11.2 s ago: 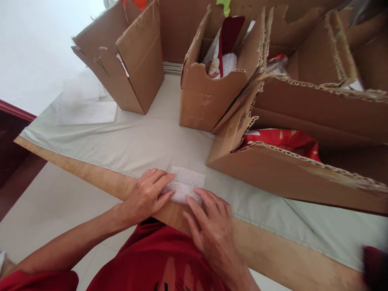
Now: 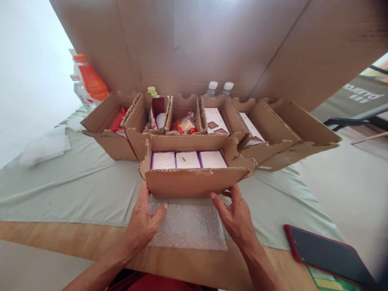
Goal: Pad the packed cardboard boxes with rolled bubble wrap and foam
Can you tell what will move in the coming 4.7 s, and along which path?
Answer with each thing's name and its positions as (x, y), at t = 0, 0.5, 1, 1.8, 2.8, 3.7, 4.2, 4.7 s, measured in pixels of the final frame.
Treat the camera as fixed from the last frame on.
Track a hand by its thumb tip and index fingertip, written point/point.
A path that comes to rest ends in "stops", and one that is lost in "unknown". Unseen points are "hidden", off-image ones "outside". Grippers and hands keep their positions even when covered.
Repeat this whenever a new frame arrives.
cardboard box of tissue packs: (194, 167) (194, 159) (190, 159) stops
flat bubble wrap sheet: (188, 226) (188, 226) (188, 226) (188, 226) (189, 226) (187, 219) (190, 212) (178, 225)
left hand: (164, 197)/(157, 176) (160, 177)/(156, 164) (173, 231)/(181, 206) (133, 253)/(144, 232) (155, 208)/(159, 194) (154, 205)/(161, 199) (144, 203)/(150, 201) (136, 233)/(152, 226)
right hand: (211, 189)/(216, 182) (213, 186)/(214, 177) (180, 227)/(171, 208) (234, 260)/(229, 242) (222, 207)/(218, 204) (232, 217)/(224, 207) (237, 216)/(232, 208) (239, 246)/(230, 241)

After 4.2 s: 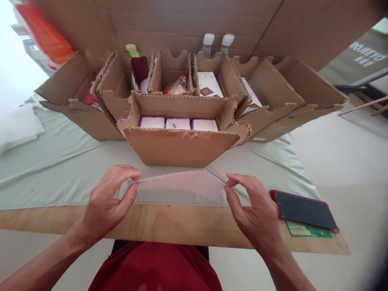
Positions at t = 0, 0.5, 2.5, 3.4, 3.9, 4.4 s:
cardboard box of tissue packs: (182, 131) (182, 131) (182, 131) (184, 134) (154, 166) (173, 171)
flat bubble wrap sheet: (182, 188) (172, 201) (181, 127) (183, 128) (156, 160) (171, 164)
left hand: (132, 182)/(139, 180) (129, 211)/(144, 203) (143, 117)/(139, 115) (147, 156)/(135, 134) (127, 190)/(115, 177) (128, 205)/(115, 180)
right hand: (230, 187)/(226, 180) (230, 213)/(222, 210) (223, 126)/(209, 135) (215, 152)/(219, 142) unknown

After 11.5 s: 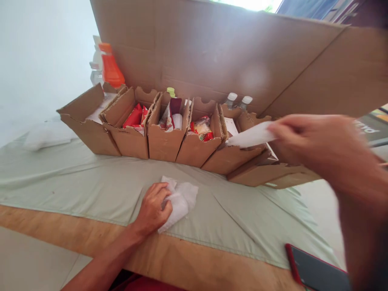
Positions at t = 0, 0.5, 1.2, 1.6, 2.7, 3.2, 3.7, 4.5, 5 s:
rolled bubble wrap: hidden hidden hidden hidden hidden hidden (135, 121) (156, 214) (156, 214)
rolled bubble wrap: (250, 136) (187, 177) stops
rolled bubble wrap: hidden hidden (222, 105) (160, 182) hidden (147, 195) stops
rolled bubble wrap: (177, 121) (177, 121) (177, 121) (177, 121) (171, 184) (165, 176) stops
left hand: (165, 199)/(170, 198) (171, 205)/(174, 182) (170, 204)/(172, 183) (170, 203)/(171, 187) (167, 201)/(170, 182) (114, 113)/(124, 112) (126, 109)/(122, 112) (109, 135)/(113, 143) unknown
right hand: (275, 129)/(272, 137) (221, 151)/(213, 152) (233, 114)/(230, 116) (193, 158)/(191, 157) (182, 181)/(183, 176) (163, 194)/(161, 180) (164, 195)/(161, 180) (160, 198)/(158, 188) (161, 199)/(158, 188)

